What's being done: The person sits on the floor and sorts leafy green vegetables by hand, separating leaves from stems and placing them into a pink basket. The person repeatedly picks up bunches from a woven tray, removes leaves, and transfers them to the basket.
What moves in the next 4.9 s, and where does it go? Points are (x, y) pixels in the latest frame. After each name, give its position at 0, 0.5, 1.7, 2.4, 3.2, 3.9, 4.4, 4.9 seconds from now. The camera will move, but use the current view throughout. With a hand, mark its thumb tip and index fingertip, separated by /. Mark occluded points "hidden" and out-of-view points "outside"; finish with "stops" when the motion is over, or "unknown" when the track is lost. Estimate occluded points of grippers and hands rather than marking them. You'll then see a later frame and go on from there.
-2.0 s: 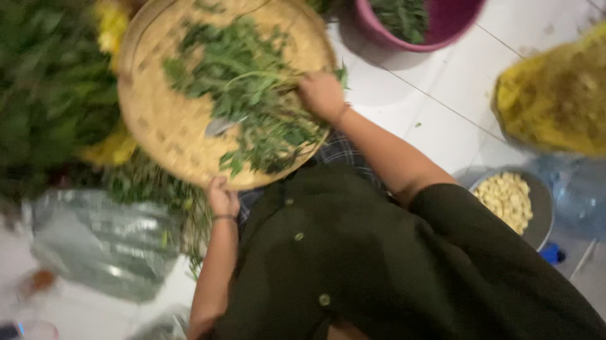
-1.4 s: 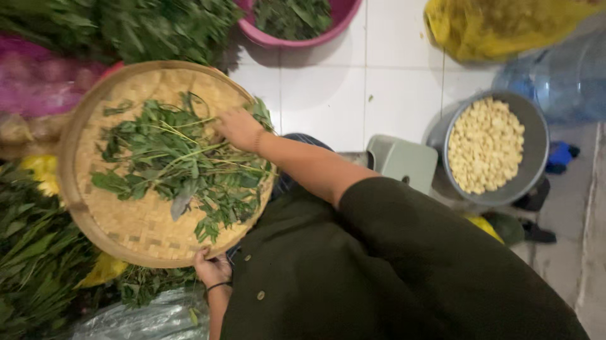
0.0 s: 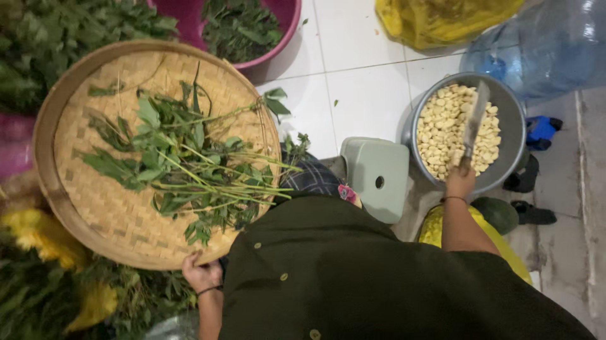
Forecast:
round woven bamboo tray: (157, 156) (156, 164) (141, 208) (106, 209) (68, 228) (53, 279) (143, 230) (185, 209)
kitchen knife: (473, 127) (434, 129) (434, 129) (434, 129) (434, 129) hidden hidden hidden
purple plastic basin: (232, 21) (232, 21) outside (255, 42) stops
pink plastic colander basket: outside outside outside outside (207, 153) (221, 339) (207, 318) (207, 318)
large bundle of leafy greens: (66, 38) (66, 38) (66, 38) (66, 38) (66, 38) (66, 38) (66, 38) (42, 43)
loose bunch of leafy stems: (189, 159) (191, 167) (164, 209) (123, 206) (104, 215) (96, 252) (172, 214) (201, 194)
left hand: (192, 251)/(193, 246) (201, 260)/(199, 251) (203, 295)/(197, 283) (172, 304)/(162, 288) (156, 332)/(140, 315) outside (212, 304)/(203, 300) (218, 282)/(211, 278)
right hand: (457, 158)/(466, 157) (338, 159)/(329, 135) (266, 76)/(252, 51) (222, 154)/(218, 149) (249, 154)/(253, 159) (201, 251)/(189, 250) (198, 75)/(201, 72) (96, 16)/outside

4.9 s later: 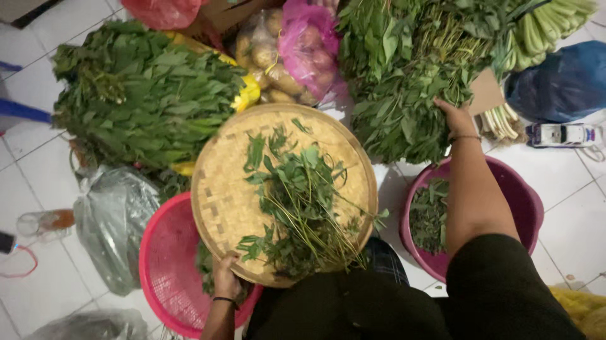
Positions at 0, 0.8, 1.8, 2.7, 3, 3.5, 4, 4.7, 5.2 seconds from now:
round woven bamboo tray: (284, 195) (294, 196) (294, 198) (291, 193) (293, 186) (303, 167) (335, 154) (328, 163) (337, 169)
purple plastic basin: (472, 219) (472, 219) (472, 219) (472, 219) (472, 219) (472, 219) (473, 244) (492, 182) (496, 177)
large bundle of leafy greens: (417, 90) (427, 82) (251, 33) (272, 103) stops
flat brown cardboard piece: (485, 93) (485, 93) (485, 93) (433, 104) (409, 116) (391, 118) hidden hidden hidden
loose bunch of leafy stems: (303, 203) (308, 203) (314, 206) (307, 204) (309, 204) (326, 187) (351, 173) (346, 181) (345, 183)
left hand: (233, 258)/(231, 246) (238, 259)/(239, 247) (241, 256)/(246, 244) (230, 257)/(238, 247) (231, 256)/(238, 246) (250, 246)/(251, 229) (312, 241)/(311, 234) (279, 238)/(259, 224) (309, 131)/(277, 94)
right hand: (436, 95)/(454, 93) (483, 97)/(475, 90) (281, 42)/(282, 35) (412, 126)/(428, 105) (392, 156)/(403, 131) (326, 226)/(320, 214) (399, 277)/(413, 257) (433, 204)/(437, 192) (361, 197)/(367, 173)

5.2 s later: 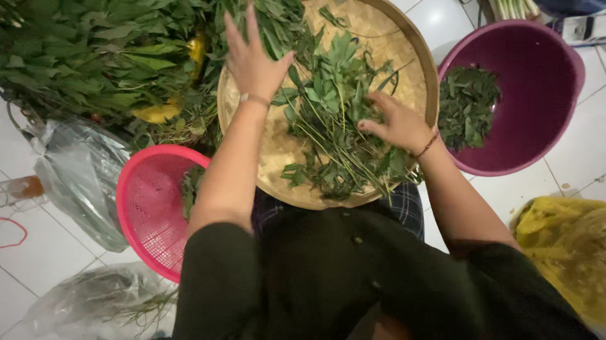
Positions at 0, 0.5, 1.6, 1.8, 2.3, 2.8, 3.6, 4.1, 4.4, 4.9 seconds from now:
round woven bamboo tray: (328, 99) (328, 99) (329, 100) (331, 96) (342, 94) (339, 94) (331, 96) (330, 100) (341, 107) (333, 112)
loose bunch of leafy stems: (339, 113) (351, 106) (376, 96) (375, 88) (378, 100) (383, 101) (375, 97) (373, 107) (383, 120) (376, 115)
left hand: (292, 51)/outside (179, 9)/outside (225, 107)/(226, 102) (224, 106)/(224, 98) (228, 90)/(230, 80) (228, 93)/(229, 83) (224, 102)/(228, 95) (225, 99)/(228, 95) (231, 99)/(231, 89) (221, 94)/(220, 84)
right hand: (358, 128)/(364, 100) (382, 143)/(377, 113) (425, 54)/(429, 20) (429, 53)/(433, 19) (447, 62)/(450, 27) (454, 165)/(449, 167) (416, 258)/(417, 253) (421, 247)/(419, 235) (456, 165)/(470, 140) (429, 151)/(429, 144)

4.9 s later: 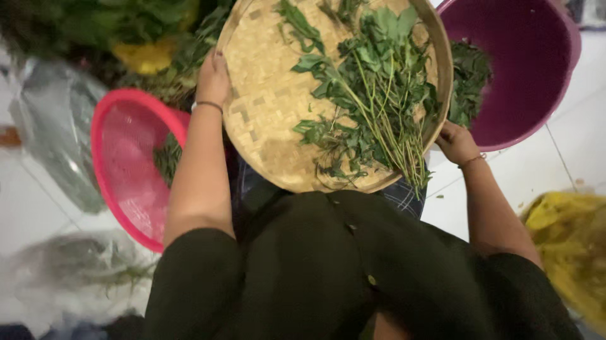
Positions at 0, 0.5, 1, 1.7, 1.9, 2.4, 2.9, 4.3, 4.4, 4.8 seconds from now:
round woven bamboo tray: (334, 77) (343, 74) (357, 83) (351, 89) (351, 89) (351, 89) (351, 89) (339, 89) (340, 91) (337, 87)
pink plastic colander basket: (151, 170) (151, 170) (160, 123) (156, 120) (152, 123) (152, 118) (149, 127) stops
loose bunch of leafy stems: (379, 90) (383, 79) (398, 81) (395, 83) (397, 88) (336, 87) (318, 88) stops
small leafy sprig: hidden hidden hidden hidden hidden hidden hidden (373, 167) (358, 144) (375, 145)
left hand: (220, 47)/(220, 38) (197, 120)/(140, 115) (236, 169)/(230, 139) (233, 176)/(234, 151) (241, 175)/(234, 141) (246, 168)/(233, 135) (240, 171)/(217, 138) (275, 180)/(287, 164) (289, 174)/(297, 161) (305, 155)/(309, 145)
right hand: (430, 136)/(431, 129) (460, 107)/(460, 95) (442, 121)/(466, 92) (416, 143)/(434, 109) (400, 140)/(411, 99) (336, 137)/(337, 99) (378, 138)/(382, 121) (400, 154)/(400, 149) (361, 151)/(364, 146) (381, 133)/(382, 130)

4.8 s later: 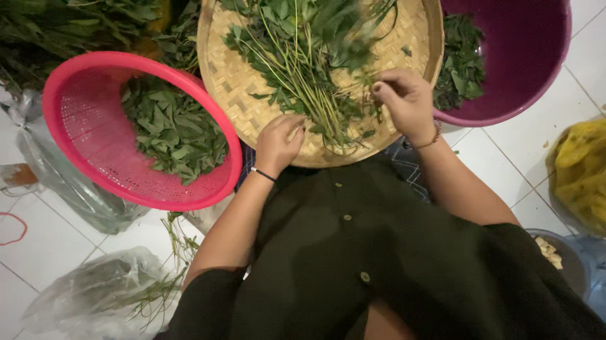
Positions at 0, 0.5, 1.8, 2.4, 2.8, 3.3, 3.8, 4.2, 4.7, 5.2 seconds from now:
round woven bamboo tray: (320, 47) (320, 47) (320, 47) (320, 47) (320, 47) (320, 47) (320, 47) (320, 47) (320, 47) (306, 40)
pink plastic colander basket: (142, 130) (142, 130) (155, 126) outside outside outside outside outside outside outside
small leafy sprig: (371, 102) (347, 132) hidden hidden (276, 156) (277, 160) (278, 157) (279, 156) (292, 143) (273, 144)
left hand: (301, 130)/(304, 119) (332, 122)/(331, 114) (307, 148)/(312, 139) (286, 158)/(286, 154) (281, 169)/(279, 164) (278, 175)/(276, 169) (279, 169)/(277, 163) (282, 169)/(280, 164) (297, 157)/(297, 148) (281, 159)/(279, 149)
right hand: (374, 88)/(374, 85) (351, 100)/(355, 95) (221, 101)/(219, 74) outside outside outside outside outside outside (409, 27)/(394, 37)

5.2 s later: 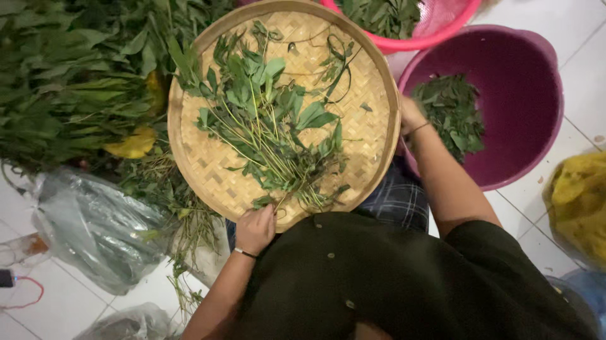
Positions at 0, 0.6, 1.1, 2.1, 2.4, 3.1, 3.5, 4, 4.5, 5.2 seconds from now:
round woven bamboo tray: (284, 115) (256, 123) stops
purple plastic basin: (481, 108) (481, 108) (481, 108) (443, 90) (448, 89) (451, 98) stops
pink plastic colander basket: (402, 13) (386, 12) (362, 48) stops
small leafy sprig: (265, 201) (255, 211) (256, 211) (263, 202) (270, 187) (288, 142) (283, 149) (288, 158) (299, 136) (293, 147)
left hand: (274, 215)/(271, 206) (266, 223)/(262, 215) (265, 224)/(262, 216) (275, 213)/(273, 207) (270, 203)/(269, 195) (280, 163)/(280, 156) (270, 170)/(272, 163) (278, 178)/(279, 171) (277, 179)/(279, 174) (273, 179)/(277, 175)
right hand: (387, 79)/(375, 86) (366, 80)/(369, 59) (375, 93)/(379, 62) (371, 151)/(371, 133) (382, 73)/(373, 52) (335, 143)/(326, 139) (304, 176)/(297, 175) (298, 143)/(293, 140) (334, 110)/(322, 108) (318, 130)/(309, 123)

